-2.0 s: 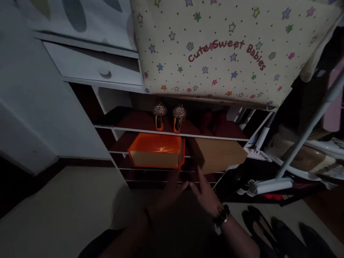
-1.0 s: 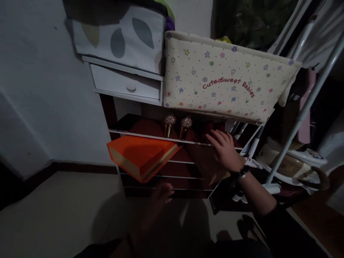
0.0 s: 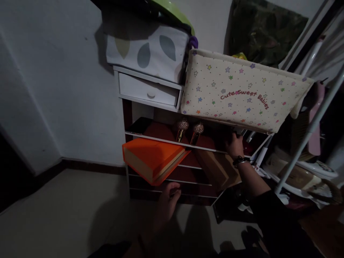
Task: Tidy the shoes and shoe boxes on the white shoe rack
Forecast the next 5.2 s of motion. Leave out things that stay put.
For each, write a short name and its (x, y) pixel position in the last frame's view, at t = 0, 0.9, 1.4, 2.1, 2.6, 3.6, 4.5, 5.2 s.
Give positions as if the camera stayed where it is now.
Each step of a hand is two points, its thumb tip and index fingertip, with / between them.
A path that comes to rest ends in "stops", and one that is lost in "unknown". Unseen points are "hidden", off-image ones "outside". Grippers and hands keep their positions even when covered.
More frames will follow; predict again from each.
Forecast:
glittery gold high heel: (182, 129) (182, 129) (181, 127) (175, 131) stops
glittery gold high heel: (197, 133) (206, 133) stops
left hand: (180, 189)/(179, 187) (179, 191)/(178, 188) (179, 190)/(179, 187) (181, 193)/(180, 189) (187, 195)/(184, 192) (202, 196)/(196, 193) (206, 186)/(199, 197) (178, 154)/(184, 180)
right hand: (225, 140)/(228, 131) (209, 143)/(211, 130) (177, 134)/(185, 127) (189, 155)/(182, 140) (202, 202)/(192, 192) (217, 207)/(209, 194) (203, 187)/(207, 200) (253, 174)/(238, 191)

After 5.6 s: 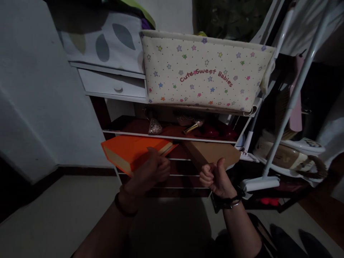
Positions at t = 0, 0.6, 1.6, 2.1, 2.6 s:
brown cardboard shoe box: (213, 156) (213, 156) (201, 156) (204, 154) (204, 155)
left hand: (149, 143)/(157, 169) (182, 148)/(187, 163) unknown
right hand: (222, 157)/(214, 177) (244, 149)/(235, 155) (220, 160)/(224, 151) (217, 158)/(229, 150) (228, 156)/(239, 151)

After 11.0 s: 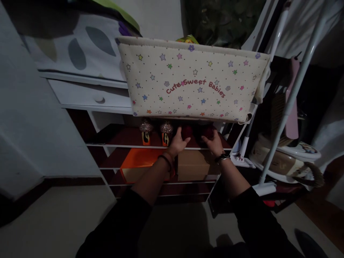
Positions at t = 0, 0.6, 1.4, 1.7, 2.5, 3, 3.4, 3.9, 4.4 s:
left hand: (190, 137)/(183, 125) (192, 138)/(184, 125) (191, 152)/(183, 137) (178, 172)/(175, 163) (152, 222)/(142, 155) (156, 220)/(161, 167) (163, 193)/(158, 205) (179, 184)/(176, 179) (179, 183)/(179, 178)
right hand: (202, 136)/(208, 126) (198, 136)/(204, 127) (202, 148)/(213, 137) (186, 173)/(190, 166) (185, 212)/(206, 155) (185, 209)/(198, 158) (177, 195)/(188, 207) (225, 169)/(224, 171) (206, 176)/(206, 163)

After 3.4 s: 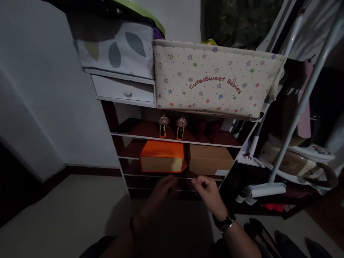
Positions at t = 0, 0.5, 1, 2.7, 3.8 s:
brown cardboard shoe box: (210, 160) (210, 160) (209, 157) (213, 163) (228, 198)
left hand: (180, 177)/(174, 188) (192, 174)/(188, 170) (192, 174)/(190, 170) (186, 170)/(185, 167) (185, 174)/(185, 168)
right hand: (193, 179)/(202, 191) (236, 163)/(235, 165) (217, 169)/(217, 156) (211, 182)/(210, 172) (256, 231)/(247, 216)

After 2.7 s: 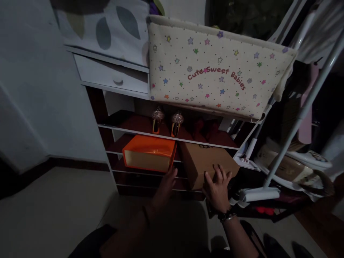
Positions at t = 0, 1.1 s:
brown cardboard shoe box: (209, 165) (221, 204)
right hand: (205, 184)/(204, 174) (249, 242)/(240, 222)

